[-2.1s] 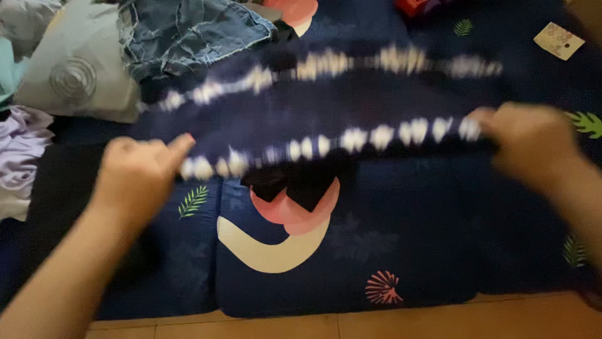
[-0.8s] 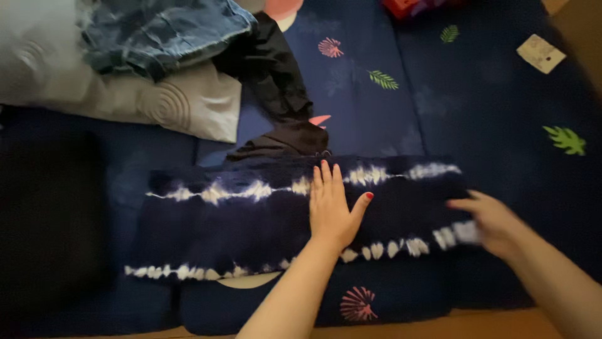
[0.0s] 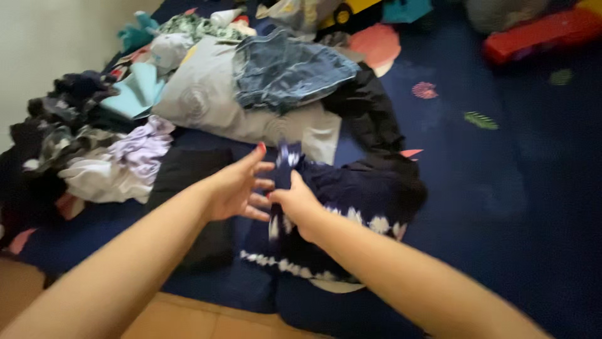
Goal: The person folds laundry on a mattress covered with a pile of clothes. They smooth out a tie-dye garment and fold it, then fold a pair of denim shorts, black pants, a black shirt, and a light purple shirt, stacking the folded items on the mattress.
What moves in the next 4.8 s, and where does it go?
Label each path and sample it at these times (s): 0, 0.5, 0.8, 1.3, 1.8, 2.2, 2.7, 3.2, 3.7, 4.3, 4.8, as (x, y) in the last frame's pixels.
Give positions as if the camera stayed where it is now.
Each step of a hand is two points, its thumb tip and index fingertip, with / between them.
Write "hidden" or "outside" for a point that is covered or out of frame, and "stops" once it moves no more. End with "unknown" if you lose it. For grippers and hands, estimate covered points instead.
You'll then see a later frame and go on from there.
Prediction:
navy and white tie-dye garment: (334, 217) (317, 217) (318, 215) (315, 220) (252, 220) (39, 285) (82, 315) (85, 306) (54, 314) stops
left hand: (257, 150)/(271, 169) (265, 208)/(261, 208) (265, 212)/(259, 211) (264, 226)/(266, 223) (214, 219)/(228, 194) outside (19, 318)/outside (44, 300)/(15, 303) (91, 291)/(65, 291) (106, 195)/(72, 187) (170, 173)/(148, 154)
right hand: (271, 199)/(273, 176) (328, 218)/(324, 188) (329, 245)/(322, 201) (322, 194)/(319, 166) (298, 204)/(279, 190) (125, 250)/(104, 218) (116, 286)/(105, 253) (91, 277)/(114, 249) (37, 283)/(5, 250) (184, 106)/(173, 81) (293, 104)/(290, 90)

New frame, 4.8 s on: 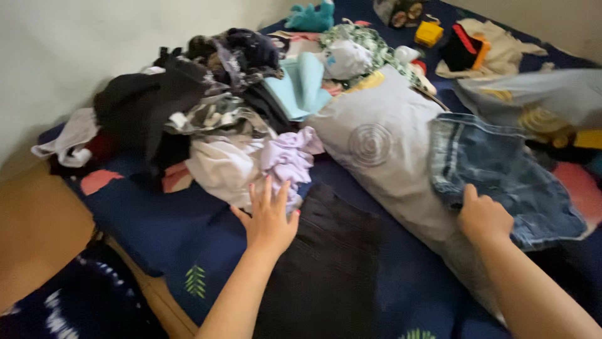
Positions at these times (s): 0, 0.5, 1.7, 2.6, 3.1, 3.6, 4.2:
blue denim shorts: (503, 179) (410, 217) (445, 331) (470, 329) (452, 323) (440, 277) (554, 286)
left hand: (298, 214)/(287, 179) (378, 269)/(358, 222) (463, 286)/(438, 278) (425, 297)/(405, 265) (402, 282)/(394, 239) (461, 270)/(466, 242) outside
right hand: (468, 208)/(471, 189) (390, 252)/(389, 223) (468, 291)/(456, 273) outside outside (462, 286)/(454, 297) (501, 272)/(488, 261)

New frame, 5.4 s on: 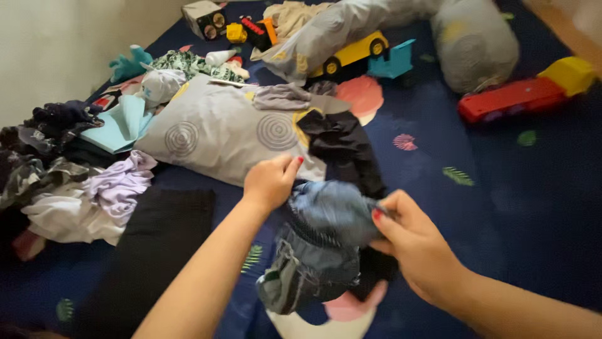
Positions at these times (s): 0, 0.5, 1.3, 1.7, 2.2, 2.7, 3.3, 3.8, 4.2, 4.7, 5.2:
blue denim shorts: (320, 240) (415, 213) (360, 237) (335, 239) (325, 207) (321, 234) (301, 258) (325, 258) (300, 233) (281, 233) (287, 229)
small crumpled black garment: (374, 268) (374, 268) (374, 268) (374, 268) (374, 268) (374, 268) (374, 268) (374, 268) (374, 268) (357, 220) (434, 150)
left hand: (301, 159)/(294, 167) (409, 252)/(427, 206) (327, 225)/(315, 228) (311, 227)/(305, 198) (301, 218)/(298, 193) (276, 230)/(285, 232) (260, 213)/(297, 232) (284, 221)/(311, 233) (256, 208)/(286, 209) (256, 230)/(261, 213) (275, 226)/(288, 193)
right hand: (382, 217)/(380, 220) (469, 170)/(462, 169) (430, 218)/(432, 210) (329, 250)/(316, 249) (307, 239)/(305, 217) (288, 258)/(285, 223) (320, 240)/(309, 229) (322, 229)/(312, 233) (360, 214)/(359, 208) (396, 199)/(394, 191) (465, 145)/(474, 134)

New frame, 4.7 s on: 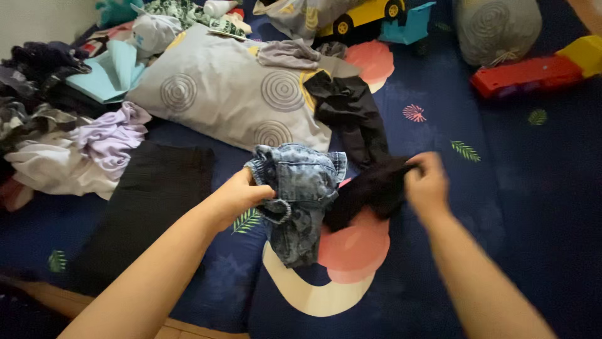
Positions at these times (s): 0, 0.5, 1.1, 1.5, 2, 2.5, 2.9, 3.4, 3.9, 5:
blue denim shorts: (296, 198) (309, 191) (321, 200) (324, 202) (346, 217) (413, 166) (390, 212) (385, 200) (373, 201) (352, 229)
small crumpled black garment: (372, 191) (466, 122) (440, 156) stops
left hand: (271, 192)/(276, 176) (297, 187)/(312, 154) (338, 219)/(331, 204) (299, 192)/(287, 170) (274, 159)/(282, 147) (324, 202)/(320, 176) (348, 249)/(336, 249) (357, 203)/(360, 188) (334, 197)/(340, 186) (305, 236)/(301, 213)
right hand: (415, 172)/(415, 164) (500, 119)/(513, 107) (332, 248)/(334, 232) (379, 193)/(383, 172) (379, 185)/(379, 168) (428, 232)/(414, 224) (449, 235)/(459, 223) (471, 196)/(462, 190) (419, 174)/(408, 169) (394, 217)/(407, 204)

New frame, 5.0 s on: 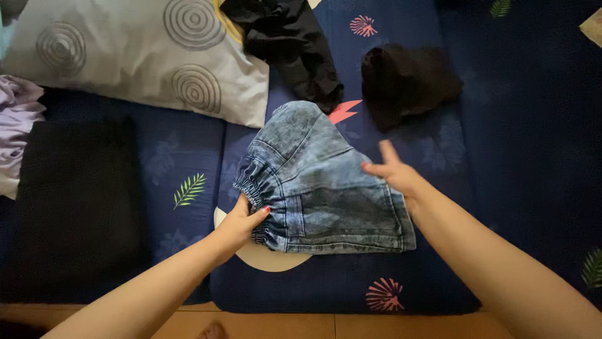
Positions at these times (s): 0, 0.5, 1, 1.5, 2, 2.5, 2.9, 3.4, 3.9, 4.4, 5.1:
blue denim shorts: (322, 188) (322, 190) (299, 198) (302, 200) (299, 203) (297, 211) (298, 214) (298, 223) (303, 205) stops
left hand: (269, 209)/(261, 182) (273, 212)/(265, 186) (245, 214)/(238, 184) (244, 209)/(239, 186) (239, 209)/(236, 186) (221, 208)/(203, 200) (287, 220)/(278, 170) (289, 223)/(270, 188) (289, 223)/(290, 181) (291, 225)/(288, 180) (288, 230)/(291, 185)
right hand: (365, 167)/(379, 147) (391, 159)/(394, 126) (399, 169)/(404, 137) (354, 187)/(360, 165) (357, 181)/(348, 165) (381, 168)/(364, 163) (308, 126)/(301, 135) (272, 187)/(263, 168) (326, 147)/(310, 109) (336, 148)/(316, 134) (345, 154)/(353, 136)

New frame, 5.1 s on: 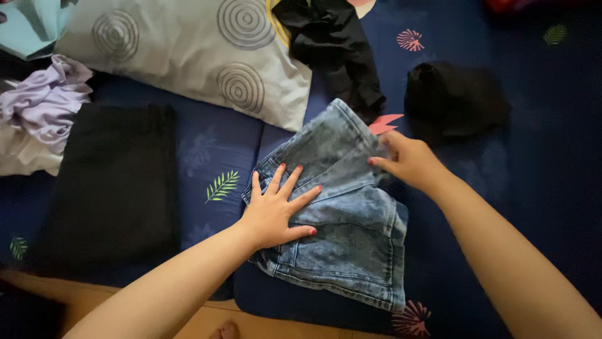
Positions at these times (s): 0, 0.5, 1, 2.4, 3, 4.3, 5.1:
blue denim shorts: (331, 207) (327, 212) (321, 214) (328, 205) (328, 205) (330, 212) (321, 204)
left hand: (314, 233)/(320, 188) (325, 155)/(316, 137) (354, 123)/(333, 120) (319, 193)/(323, 160) (299, 261)/(320, 229) (275, 263)/(284, 248) (269, 207)/(266, 192)
right hand: (377, 164)/(386, 146) (346, 184)/(347, 154) (328, 205)/(321, 175) (349, 187)/(354, 155) (368, 250)/(352, 213) (399, 238)/(376, 227) (380, 192)/(387, 195)

